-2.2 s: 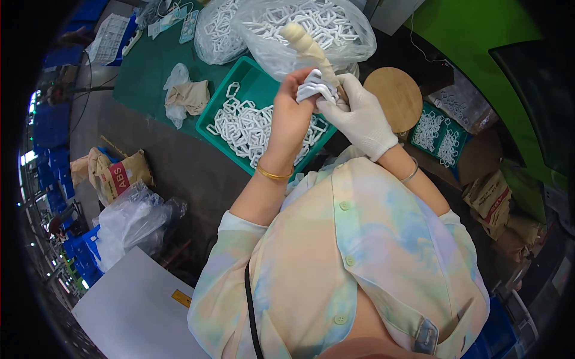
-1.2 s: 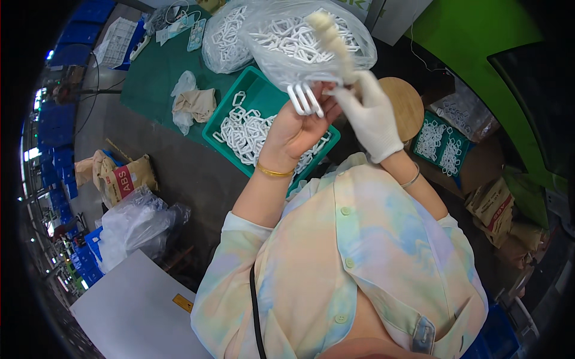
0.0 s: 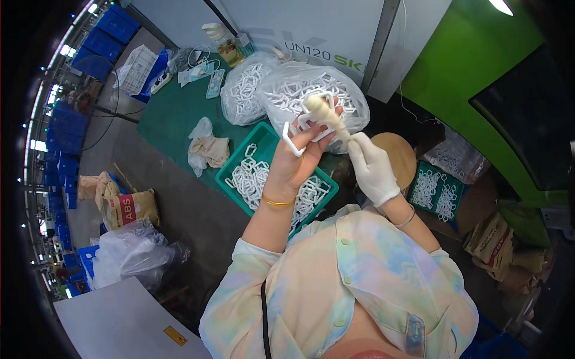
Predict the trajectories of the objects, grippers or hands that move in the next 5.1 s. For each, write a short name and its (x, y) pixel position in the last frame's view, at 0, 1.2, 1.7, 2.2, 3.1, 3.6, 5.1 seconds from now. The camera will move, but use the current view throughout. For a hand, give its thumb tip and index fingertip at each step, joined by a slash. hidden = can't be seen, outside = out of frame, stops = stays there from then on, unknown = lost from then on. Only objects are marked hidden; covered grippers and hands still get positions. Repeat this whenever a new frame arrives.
cream tape-wrapped hand tool: (329, 117) (373, 94) (392, 103) (381, 108) (373, 112) (368, 111) (306, 145)
bunch of white plastic links: (305, 128) (286, 85) hidden hidden hidden hidden hidden
bunch of white plastic links: hidden hidden hidden hidden (275, 169) (264, 160) (297, 140)
left hand: (316, 125)/(322, 101) (285, 95)/(299, 63) (288, 108)/(281, 94) (311, 176)/(300, 169) (277, 176)/(270, 163) (265, 163)/(264, 158) (294, 144)/(300, 133)
right hand: (353, 143)/(352, 144) (381, 124)/(377, 127) (398, 131)/(392, 135) (388, 136)/(383, 140) (382, 141)/(377, 145) (378, 140)/(374, 144) (329, 170)/(328, 171)

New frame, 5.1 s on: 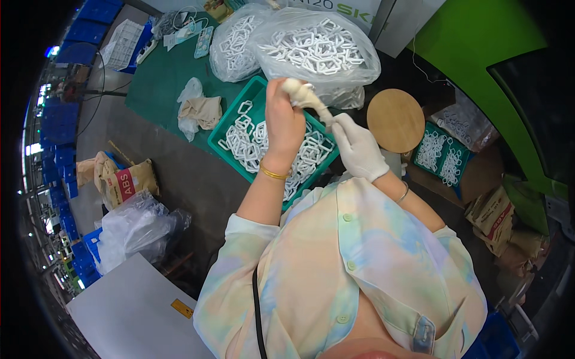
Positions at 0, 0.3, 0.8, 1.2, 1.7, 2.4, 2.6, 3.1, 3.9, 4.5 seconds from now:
cream tape-wrapped hand tool: (308, 99) (340, 70) (321, 62) (315, 112) (334, 47) (363, 42) (336, 70) (292, 98) (414, 54) (398, 57)
bunch of white plastic links: (297, 93) (313, 94) (318, 96) (298, 88) (313, 101) (312, 90) (305, 91) (312, 77) hidden hidden
left hand: (294, 98)/(300, 86) (314, 93)/(321, 82) (313, 94)/(318, 85) (308, 85)/(321, 87) (323, 91)/(333, 83) (315, 83)/(325, 68) (304, 86)/(314, 68) (304, 81)/(317, 61) (275, 59)/(267, 39) (309, 131)/(303, 125)
right hand: (335, 128)/(333, 129) (337, 119)/(340, 107) (333, 113)/(337, 104) (350, 123)/(354, 125) (337, 98)/(342, 86) (353, 89)/(363, 85) (358, 100)/(358, 104) (337, 118)/(336, 119) (419, 87)/(409, 94) (406, 90)/(398, 96)

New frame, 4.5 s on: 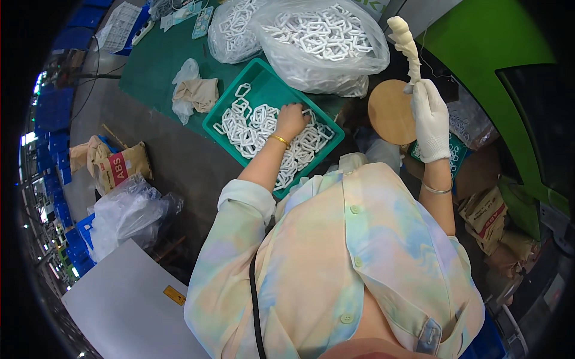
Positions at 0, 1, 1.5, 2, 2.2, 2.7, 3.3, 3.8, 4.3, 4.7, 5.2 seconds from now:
cream tape-wrapped hand tool: (410, 48) (402, 55) (394, 54) (372, 57) (330, 62) (330, 63) (326, 56) (315, 75) (310, 62) (301, 61) (333, 50)
bunch of white plastic links: hidden (280, 104) (298, 113) (290, 107) (308, 104) (304, 93) (321, 91) (306, 90) (310, 93) (307, 94) (302, 79)
left hand: (308, 118)/(302, 111) (275, 101)/(276, 97) (297, 116)/(295, 110) (288, 110)/(290, 103) (306, 106)/(309, 93) (294, 84)/(303, 73) (323, 85)/(334, 79) (310, 81)/(318, 74) (320, 78)/(340, 73) (318, 82)/(336, 71) (309, 75)/(321, 56)
right hand: (416, 83)/(406, 89) (411, 90)/(403, 96) (405, 90)/(397, 96) (387, 94)/(382, 96) (349, 98)/(348, 96) (346, 102)/(340, 105) (324, 109)/(335, 91) (344, 105)/(345, 99) (330, 101)/(331, 90) (324, 97)/(341, 79) (350, 89)/(358, 86)

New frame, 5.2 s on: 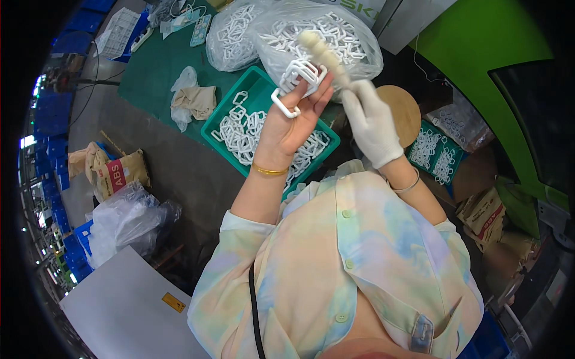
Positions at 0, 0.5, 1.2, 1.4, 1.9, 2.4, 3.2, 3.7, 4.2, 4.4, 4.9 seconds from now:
cream tape-wrapped hand tool: (327, 57) (335, 54) (387, 44) (397, 51) (391, 48) (386, 47) (387, 50) (388, 51) (392, 38) (363, 21) outside
bunch of white plastic links: (298, 86) (297, 78) (288, 15) hidden hidden hidden hidden hidden hidden hidden hidden
large clear bag of white links: (318, 48) (318, 48) (318, 48) (318, 48) (318, 48) (318, 48) (318, 48) (318, 48) (318, 48) (308, 47) (319, 32)
left hand: (305, 82)/(316, 64) (303, 82)/(310, 58) (289, 22)/(280, 3) (299, 44)/(295, 25) (310, 32)/(307, 14) (322, 73)/(326, 53) (316, 50)/(312, 32) (331, 67)/(335, 45) (284, 18)/(274, 8) (267, 22)/(253, 19) outside
right hand: (344, 95)/(352, 92) (358, 92)/(356, 94) (397, 82)/(389, 88) (403, 85)/(395, 90) (398, 84)/(392, 89) (394, 82)/(388, 87) (396, 85)/(390, 90) (396, 86)/(390, 91) (388, 61)/(385, 59) (358, 44)/(359, 47) (381, 16)/(379, 19)

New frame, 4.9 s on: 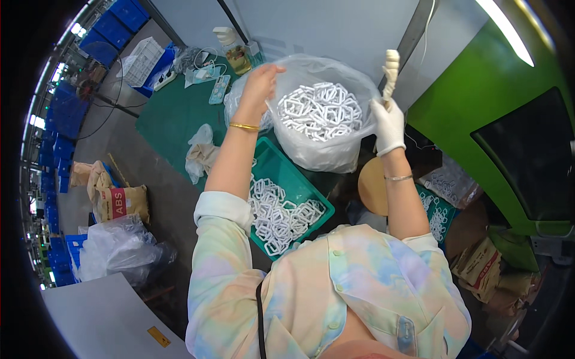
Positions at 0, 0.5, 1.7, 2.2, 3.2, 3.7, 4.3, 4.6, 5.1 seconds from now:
cream tape-wrapped hand tool: (391, 76) (381, 97) (390, 107) (385, 119) (400, 135) (398, 132) (387, 136) (325, 144) (322, 138)
bunch of white plastic links: hidden hidden hidden hidden (294, 189) (294, 187) (272, 178) (292, 176) (313, 182)
large clear bag of white links: (322, 113) (317, 117) (329, 122) (326, 128) (323, 141) stops
left hand: (274, 66)/(283, 70) (264, 81)/(263, 79) (327, 138)/(331, 123) (308, 164)/(303, 164) (295, 191)/(288, 182) (292, 189)/(290, 182) (269, 179)/(270, 169) (286, 180)/(291, 165) (316, 176)/(318, 166)
right hand: (373, 99)/(371, 100) (370, 120)/(370, 125) (380, 136)/(385, 131) (380, 146)/(382, 143) (397, 160)/(396, 156) (395, 158)/(394, 155) (385, 166)/(382, 159) (333, 178)/(331, 173) (325, 174)/(326, 170)

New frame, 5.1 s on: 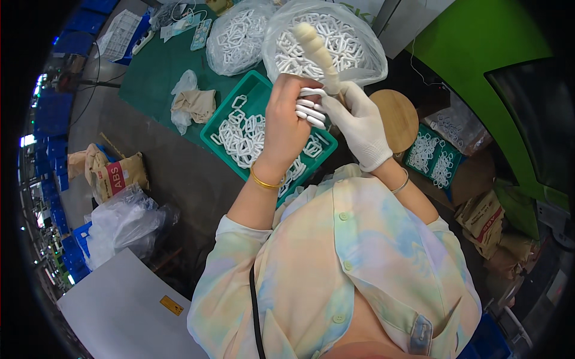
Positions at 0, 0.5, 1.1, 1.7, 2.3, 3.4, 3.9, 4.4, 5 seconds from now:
cream tape-wrapped hand tool: (320, 56) (312, 62) (311, 90) (324, 51) (303, 107) (321, 43) (329, 43) (344, 58) (383, 47)
bunch of white plastic links: (311, 107) (312, 110) (282, 80) (316, 88) (288, 81) (306, 94) (308, 83) (292, 79) (303, 29)
left hand: (315, 100)/(317, 87) (311, 102)/(316, 88) (290, 63)/(294, 60) (318, 81)/(326, 72) (294, 74)/(307, 70) (312, 81)/(331, 73) (312, 81)/(329, 69) (292, 77)/(304, 59) (296, 27)/(313, 17)
right hand: (326, 97)/(326, 93) (325, 103)/(325, 102) (333, 120)/(326, 126) (322, 102)/(332, 89) (339, 119)/(336, 116) (324, 94)/(333, 85) (321, 97)/(338, 83) (357, 95)/(353, 101) (393, 82)/(385, 87)

